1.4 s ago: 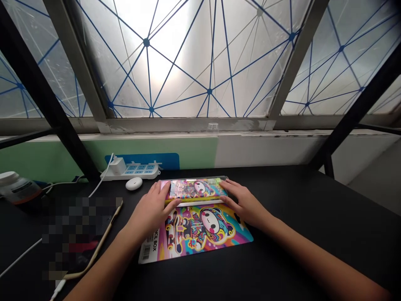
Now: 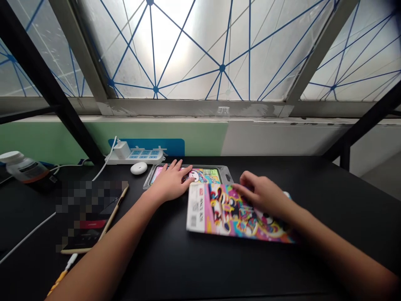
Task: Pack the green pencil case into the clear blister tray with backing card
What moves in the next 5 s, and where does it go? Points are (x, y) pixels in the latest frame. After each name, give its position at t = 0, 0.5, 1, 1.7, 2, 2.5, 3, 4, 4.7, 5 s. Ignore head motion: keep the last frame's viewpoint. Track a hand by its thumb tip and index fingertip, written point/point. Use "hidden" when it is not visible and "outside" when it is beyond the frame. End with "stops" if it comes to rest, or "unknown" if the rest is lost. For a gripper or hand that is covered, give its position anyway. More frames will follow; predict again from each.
green pencil case with cartoon lids: (188, 176) (186, 181) (188, 181) (188, 181) (189, 182) (213, 188) (208, 189) (199, 187) stops
clear plastic blister tray: (190, 176) (188, 180) (191, 182) (192, 182) (193, 183) (218, 188) (212, 191) (202, 189) stops
colorful printed backing card: (241, 213) (254, 190) (266, 190) (269, 191) (274, 190) (262, 194) (262, 194) (264, 189) (284, 196) (285, 196)
right hand: (234, 186)/(244, 189) (231, 179)/(233, 177) (244, 176)/(244, 178) (246, 173)/(247, 176) (250, 171)/(251, 174) (240, 176)/(243, 181) (246, 188)/(238, 169) (250, 176)/(259, 181) (248, 181)/(251, 185) (248, 180)/(249, 184)

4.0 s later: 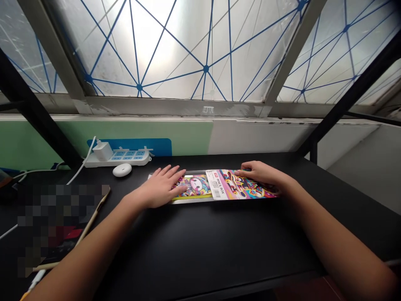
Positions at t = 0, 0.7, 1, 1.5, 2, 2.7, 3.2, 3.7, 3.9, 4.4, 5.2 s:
green pencil case with cartoon lids: (185, 186) (184, 187) (184, 187) (187, 189) (192, 196) (178, 194) (190, 188) (201, 183) (202, 187) (196, 185) (199, 194)
clear plastic blister tray: (188, 187) (187, 188) (187, 189) (189, 190) (192, 199) (173, 199) (199, 213) (200, 180) (202, 183) (196, 184) (199, 196)
colorful printed backing card: (247, 185) (264, 190) (265, 190) (259, 190) (242, 196) (230, 195) (209, 194) (201, 192) (202, 200) (199, 202) (189, 184)
left hand: (186, 187)/(185, 172) (188, 185)/(187, 171) (188, 185)/(187, 172) (191, 187)/(193, 174) (199, 178)/(199, 168) (161, 155)/(179, 160) (193, 182)/(188, 174) (192, 186)/(194, 186) (200, 201)/(193, 186) (193, 201)/(193, 172) (193, 198)/(190, 186)
right hand: (234, 173)/(243, 177) (232, 177)/(236, 182) (232, 177)/(234, 181) (224, 176)/(223, 176) (209, 177)/(208, 178) (197, 194)/(196, 176) (212, 188)/(212, 177) (226, 190)/(225, 189) (223, 199)/(210, 184) (215, 199)/(210, 171) (208, 192)/(204, 186)

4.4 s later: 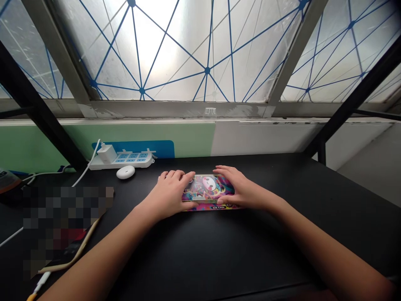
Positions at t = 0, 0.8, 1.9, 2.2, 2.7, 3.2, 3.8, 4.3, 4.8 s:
green pencil case with cartoon lids: (199, 188) (202, 197) (155, 184) (186, 186) (181, 182) (180, 178) (190, 182) (192, 184) (188, 175)
clear plastic blister tray: (199, 186) (204, 199) (145, 185) (185, 187) (183, 184) (180, 179) (191, 185) (189, 174) (189, 174)
colorful printed backing card: (202, 206) (193, 187) (214, 187) (237, 184) (251, 182) (229, 226) (183, 226) (190, 239) (190, 239)
left hand: (196, 204)/(196, 175) (196, 202)/(193, 189) (199, 196)/(194, 173) (194, 194)/(190, 172) (184, 188)/(182, 170) (185, 183)/(183, 171) (189, 182)/(187, 177) (190, 182)/(185, 176) (184, 183)/(179, 170)
right hand: (218, 203)/(213, 174) (212, 195)/(207, 188) (208, 217)/(199, 185) (229, 197)/(224, 182) (235, 187)/(213, 177) (195, 249)/(176, 223) (180, 207)/(183, 210) (199, 191)/(203, 178) (204, 182)/(206, 172)

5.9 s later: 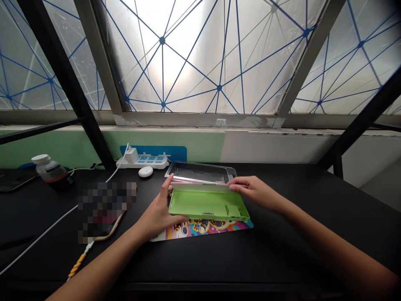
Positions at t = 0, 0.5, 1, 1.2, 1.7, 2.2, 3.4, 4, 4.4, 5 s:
green pencil case with cartoon lids: (208, 204) (208, 199) (201, 204) (203, 204) (208, 202) (210, 201) (199, 174) (196, 185) (194, 183) (193, 182)
clear plastic blister tray: (200, 172) (200, 172) (200, 172) (200, 172) (200, 172) (200, 172) (200, 172) (198, 181) stops
colorful printed backing card: (202, 226) (202, 226) (202, 226) (202, 226) (202, 226) (202, 226) (202, 226) (199, 224) (203, 221) (225, 230)
left hand: (186, 217)/(172, 175) (182, 193)/(178, 194) (185, 207)/(178, 183) (185, 218)/(175, 177) (169, 198)/(180, 187) (178, 200)/(179, 184) (192, 178)/(185, 169) (196, 182)/(192, 173) (195, 180)/(189, 172) (194, 179)/(188, 171)
right hand: (228, 189)/(226, 189) (229, 207)/(227, 190) (205, 197)/(209, 195) (201, 195)/(206, 193) (234, 232)/(223, 211) (241, 220)/(223, 205) (205, 191)/(203, 173) (197, 229)/(191, 208) (203, 251)/(194, 208) (228, 261)/(214, 213)

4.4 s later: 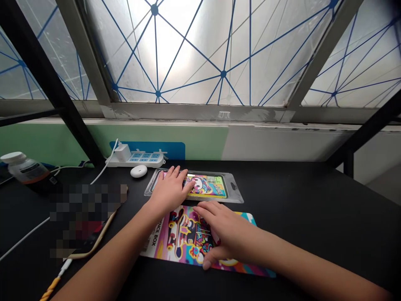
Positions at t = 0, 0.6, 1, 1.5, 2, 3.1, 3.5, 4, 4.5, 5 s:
green pencil case with cartoon lids: (193, 185) (192, 183) (190, 181) (188, 184) (190, 187) (186, 183) (185, 185) (184, 184) (192, 189) (192, 191)
clear plastic blister tray: (195, 186) (194, 184) (192, 181) (190, 185) (192, 188) (189, 184) (187, 186) (187, 186) (195, 190) (190, 198)
colorful printed backing card: (204, 239) (232, 249) (240, 218) (245, 195) (255, 189) (260, 188) (263, 192) (262, 191) (257, 193) (247, 192)
left hand: (194, 182)/(188, 171) (193, 180)/(186, 170) (189, 178)/(187, 171) (198, 183)/(193, 171) (196, 184)/(189, 181) (190, 183)/(187, 171) (190, 184)/(189, 171) (189, 184)/(189, 172) (206, 187)/(201, 175) (197, 165)/(201, 166)
right hand: (203, 271)/(193, 215) (233, 282)/(216, 221) (229, 195)/(224, 190) (211, 216)/(208, 186) (237, 202)/(224, 187) (232, 207)/(222, 181) (233, 208)/(220, 189) (234, 208)/(221, 190) (218, 216)/(209, 187) (203, 222)/(198, 184)

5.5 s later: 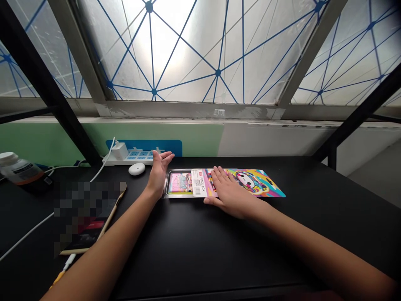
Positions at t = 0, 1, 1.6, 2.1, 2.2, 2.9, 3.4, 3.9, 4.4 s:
green pencil case with cartoon lids: (185, 182) hidden hidden hidden hidden (198, 179) (200, 182) (203, 175) hidden
clear plastic blister tray: (183, 188) (200, 196) (199, 195) (201, 197) (198, 198) (198, 176) (200, 179) (203, 176) hidden
colorful printed backing card: (236, 182) (202, 182) (200, 180) (202, 181) (199, 182) (199, 188) (201, 196) (203, 168) (200, 183)
left hand: (154, 151)/(173, 153) (173, 170)/(175, 155) (150, 147)/(167, 153) (144, 147)/(167, 152) (147, 147)/(169, 152) (192, 187)/(191, 186) (197, 191)/(196, 170) (199, 184)/(195, 163) (202, 195)/(195, 174)
right hand: (202, 200)/(207, 172) (215, 181)/(215, 167) (218, 172)/(219, 160) unknown

